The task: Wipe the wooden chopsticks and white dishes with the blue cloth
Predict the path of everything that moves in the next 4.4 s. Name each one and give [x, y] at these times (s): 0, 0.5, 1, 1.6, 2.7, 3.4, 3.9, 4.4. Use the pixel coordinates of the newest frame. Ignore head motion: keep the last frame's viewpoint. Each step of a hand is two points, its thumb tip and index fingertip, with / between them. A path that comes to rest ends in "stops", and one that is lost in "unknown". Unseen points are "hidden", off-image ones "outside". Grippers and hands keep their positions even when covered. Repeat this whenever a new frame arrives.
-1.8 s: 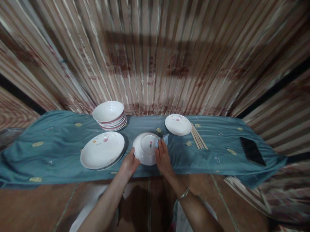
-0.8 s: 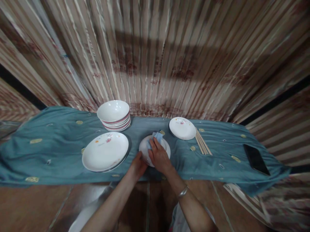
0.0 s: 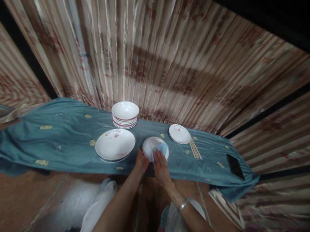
blue cloth: [161, 150] [145, 141] [156, 141] [168, 140] [158, 159] [149, 143] [149, 136] [159, 134]
left hand: [141, 148]/[148, 145] [140, 148]/[147, 144] [145, 149]/[147, 145] [146, 149]/[147, 145] [146, 148]/[147, 147] [141, 147]/[146, 145] [142, 146]/[148, 142] [148, 148]/[148, 145]
right hand: [156, 163]/[154, 153] [145, 154]/[140, 151] unknown

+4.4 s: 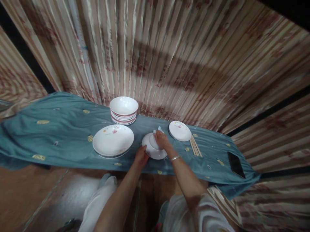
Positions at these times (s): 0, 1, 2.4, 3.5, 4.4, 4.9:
blue cloth: [159, 131] [168, 148] hidden [165, 158] [149, 146] [145, 136]
left hand: [147, 145]/[147, 142] [148, 144]/[148, 143] [148, 144]/[147, 142] [148, 144]/[148, 142] [141, 144]/[145, 144] [141, 143]/[147, 139]
right hand: [155, 134]/[155, 132] [156, 156]/[161, 146] unknown

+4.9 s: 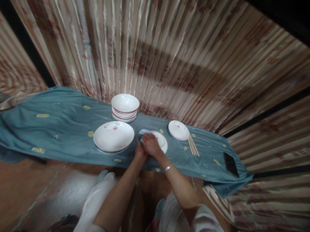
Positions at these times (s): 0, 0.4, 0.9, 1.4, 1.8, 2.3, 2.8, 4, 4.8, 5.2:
white floral dish: [155, 143] [154, 143] [153, 143] [160, 138] [162, 138] [157, 144] stops
blue cloth: [144, 133] [157, 129] [168, 139] [166, 142] [174, 144] [176, 143] [166, 147] [173, 140] [166, 136] [155, 135]
left hand: [140, 141]/[146, 137] [143, 140]/[147, 137] [150, 142]/[149, 139] [160, 140]/[156, 136] [161, 149]/[165, 146] [154, 157]/[160, 158] [161, 147]/[158, 139] [153, 140]/[151, 135] unknown
right hand: [143, 142]/[141, 140] [156, 134]/[152, 131] [164, 144]/[164, 138] [167, 144]/[163, 138] [178, 137]/[173, 139] [181, 138]/[177, 138] [168, 138]/[163, 138] [172, 142]/[173, 137] [165, 137]/[162, 135] [155, 136]/[154, 130]

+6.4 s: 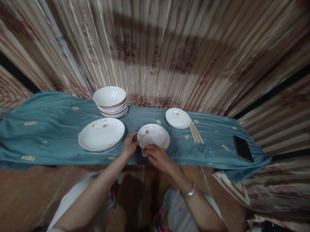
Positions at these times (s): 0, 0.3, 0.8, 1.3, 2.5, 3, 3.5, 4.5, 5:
white floral dish: [154, 139] [153, 138] [153, 139] [152, 138] [178, 123] [178, 119] stops
blue cloth: [144, 152] [163, 150] [166, 134] [172, 137] [189, 141] [186, 135] [184, 135] [126, 148] [120, 149]
left hand: [141, 141]/[140, 133] [141, 141]/[140, 133] [141, 141]/[141, 133] [140, 138]/[137, 134] [167, 122]/[166, 119] [168, 118]/[167, 117] [170, 121]/[168, 117] [84, 140]/[67, 134] [90, 146]/[81, 136]
right hand: [150, 155]/[142, 156] [166, 152]/[158, 152] [168, 136]/[163, 133] [173, 133]/[171, 134] [192, 132]/[191, 133] [189, 129]/[188, 129] [186, 128]/[185, 126] [124, 139]/[128, 129] [118, 140]/[121, 129]

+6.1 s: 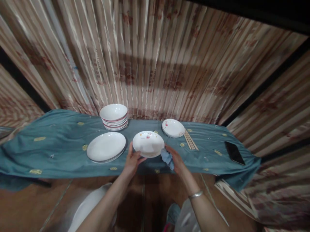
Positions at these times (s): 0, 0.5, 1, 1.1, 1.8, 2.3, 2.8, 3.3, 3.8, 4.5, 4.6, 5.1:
white floral dish: [148, 144] [153, 145] stops
blue cloth: [167, 158] [165, 140] [158, 144] [160, 143] [150, 133] [145, 146] [154, 157] [159, 146] [152, 139] [152, 155] [155, 156] [161, 146]
left hand: [141, 151]/[132, 141] [147, 151]/[139, 140] [148, 151]/[139, 141] [148, 151]/[139, 141] [148, 151]/[140, 141] stops
right hand: [166, 148]/[163, 145] [165, 144]/[166, 138] [157, 151]/[154, 147] [159, 150]/[156, 146] [149, 141]/[148, 133] [148, 144]/[143, 147] [154, 153]/[153, 161] [160, 146]/[160, 149] [153, 144]/[150, 140] [153, 153]/[153, 160] [155, 154]/[156, 161] [161, 146]/[161, 150]

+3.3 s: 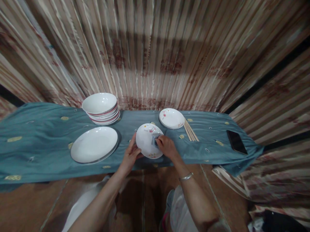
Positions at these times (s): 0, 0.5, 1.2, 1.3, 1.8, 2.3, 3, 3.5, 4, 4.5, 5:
white floral dish: [150, 141] [151, 141] [150, 141] [151, 141] [150, 141] [150, 141] [151, 141] [152, 141] [153, 142] [150, 145] [149, 149]
blue cloth: [155, 140] [147, 133] [148, 151] [151, 152] [158, 139] [153, 131] [139, 131] [143, 128] [140, 134] [137, 141] [140, 158]
left hand: [143, 148]/[135, 134] [142, 149]/[134, 135] [143, 149]/[134, 135] [142, 150]/[134, 135] [143, 149]/[135, 134] [143, 149]/[135, 135] [143, 149]/[135, 135] [145, 150]/[137, 135] [147, 153]/[139, 135] [143, 157]/[136, 140] [141, 158]/[135, 142]
right hand: [156, 139]/[157, 142] [149, 139]/[145, 134] [148, 150]/[149, 157] [150, 150]/[152, 157] [158, 139]/[158, 144] [154, 135]/[152, 130] [143, 134]/[138, 130] [147, 132]/[143, 127] unknown

